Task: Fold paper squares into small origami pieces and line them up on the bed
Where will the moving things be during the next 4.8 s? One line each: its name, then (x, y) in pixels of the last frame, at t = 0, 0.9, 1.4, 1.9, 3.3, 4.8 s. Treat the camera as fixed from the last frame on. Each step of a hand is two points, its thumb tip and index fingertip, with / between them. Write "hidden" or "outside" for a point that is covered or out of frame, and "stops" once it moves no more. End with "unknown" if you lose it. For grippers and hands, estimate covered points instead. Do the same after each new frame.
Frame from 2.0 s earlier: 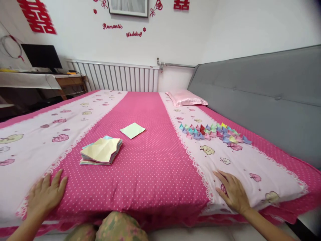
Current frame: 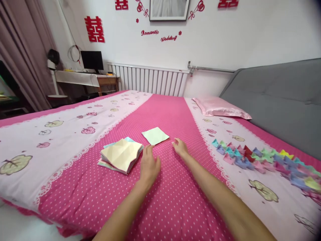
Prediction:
pale green paper square: (155, 136) (155, 136) (157, 135) (163, 131) (194, 153) (192, 156)
left hand: (155, 160)/(154, 149) (156, 144)/(155, 140) (157, 142)/(155, 140) (161, 139)/(162, 137) (202, 155)/(199, 148) (187, 154)/(181, 146)
right hand: (174, 143)/(174, 139) (170, 138)/(168, 135) (170, 139)/(168, 134) (180, 133)/(180, 127) (197, 155)/(197, 149) (189, 155)/(189, 148)

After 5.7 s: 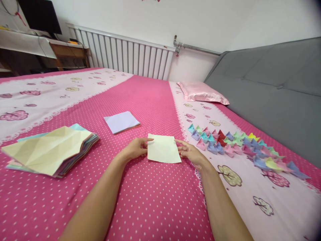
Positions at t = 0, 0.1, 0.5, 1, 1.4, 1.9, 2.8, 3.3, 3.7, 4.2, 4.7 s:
pale green paper square: (164, 149) (164, 149) (164, 147) (163, 141) (163, 137) (161, 134) (161, 132) (158, 137) (162, 147) (164, 150) (166, 146)
left hand: (152, 152)/(156, 142) (152, 151)/(156, 141) (152, 149)/(156, 144) (154, 142)/(153, 148) (154, 138)/(152, 135) (154, 135)/(154, 130) (160, 137)/(164, 137) (151, 134)/(154, 132) (157, 141)/(160, 140) (161, 146)/(165, 143) (163, 147)/(167, 145)
right hand: (180, 153)/(174, 140) (179, 154)/(173, 142) (174, 150)/(172, 145) (172, 145)/(174, 149) (172, 142)/(177, 143) (171, 141)/(173, 134) (170, 142)/(171, 137) (166, 152)/(170, 132) (170, 150)/(165, 142) (168, 150)/(165, 146) (167, 152)/(164, 146)

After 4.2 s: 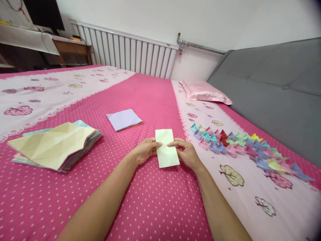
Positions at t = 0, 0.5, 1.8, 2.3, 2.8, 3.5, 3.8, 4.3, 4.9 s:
pale green paper square: (167, 148) (168, 144) (170, 147) (172, 144) (171, 148) (171, 149) (170, 143) (169, 139) (168, 139)
left hand: (164, 144)/(167, 141) (165, 145)/(169, 143) (169, 147)/(172, 149) (169, 145)/(169, 150) (168, 142)/(166, 148) (172, 150)/(170, 155) (170, 149)/(169, 153) (170, 148)/(169, 151) (159, 133)/(167, 144)
right hand: (171, 148)/(167, 143) (170, 150)/(167, 144) (170, 142)/(172, 139) (178, 138)/(178, 140) (174, 140)/(173, 142) (177, 138)/(175, 146) (174, 139)/(173, 139) (175, 139)/(174, 141) (178, 138)/(174, 139)

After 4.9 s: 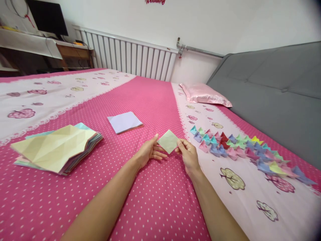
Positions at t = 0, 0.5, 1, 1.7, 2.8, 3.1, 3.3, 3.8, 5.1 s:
pale green paper square: (169, 142) (168, 142) (163, 136) (159, 134) (162, 137) (161, 135) (161, 132) (162, 130) (165, 136)
left hand: (159, 135)/(167, 147) (163, 145)/(168, 146) (158, 135)/(163, 133) (159, 138)/(165, 136) (167, 147)/(170, 143) (166, 145)/(168, 142) (164, 142)/(165, 141) (160, 138)/(161, 141) (161, 141)/(163, 136)
right hand: (178, 141)/(175, 142) (173, 148)/(171, 136) (176, 150)/(168, 144) (171, 147)/(168, 144) (170, 145)/(176, 143) (172, 144)/(175, 140) (173, 143)/(174, 140) (176, 143)/(175, 137) (169, 147)/(166, 145)

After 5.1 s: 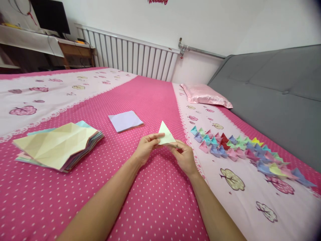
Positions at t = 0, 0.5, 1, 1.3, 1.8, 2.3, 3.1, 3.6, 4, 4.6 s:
pale green paper square: (166, 135) (167, 134) (168, 137) (168, 139) (167, 139) (165, 137) (166, 150) (167, 154) (168, 153) (173, 150)
left hand: (162, 140)/(164, 135) (167, 144)/(166, 136) (166, 143)/(163, 129) (169, 148)/(166, 137) (169, 147)/(169, 143) (167, 145)/(167, 139) (164, 148)/(168, 143) (164, 151)/(168, 146) (163, 150)/(168, 146) (169, 146)/(168, 142)
right hand: (170, 146)/(166, 144) (174, 143)/(175, 146) (175, 143)/(182, 142) (179, 141)/(186, 137) (171, 144)/(171, 145) (183, 139)/(183, 139) (175, 143)/(173, 139) (171, 146)/(171, 139) (172, 146)/(171, 139) (169, 146)/(171, 142)

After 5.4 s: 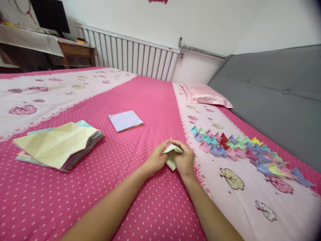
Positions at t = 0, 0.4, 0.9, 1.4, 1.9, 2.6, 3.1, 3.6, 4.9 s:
pale green paper square: (172, 155) (168, 151) (165, 144) (165, 145) (164, 142) (163, 145) (163, 145) (163, 146) (166, 149)
left hand: (172, 153)/(176, 141) (166, 149)/(172, 140) (163, 140)/(166, 132) (165, 145)/(168, 139) (163, 145)/(163, 133) (157, 143)/(164, 136) (156, 142)/(164, 136) (157, 143)/(164, 137) (159, 144)/(169, 140)
right hand: (174, 149)/(171, 141) (171, 148)/(166, 141) (169, 148)/(166, 145) (166, 151)/(166, 146) (164, 155)/(164, 148) (173, 147)/(170, 141) (173, 146)/(169, 142) (172, 147)/(168, 143) (170, 151)/(167, 144)

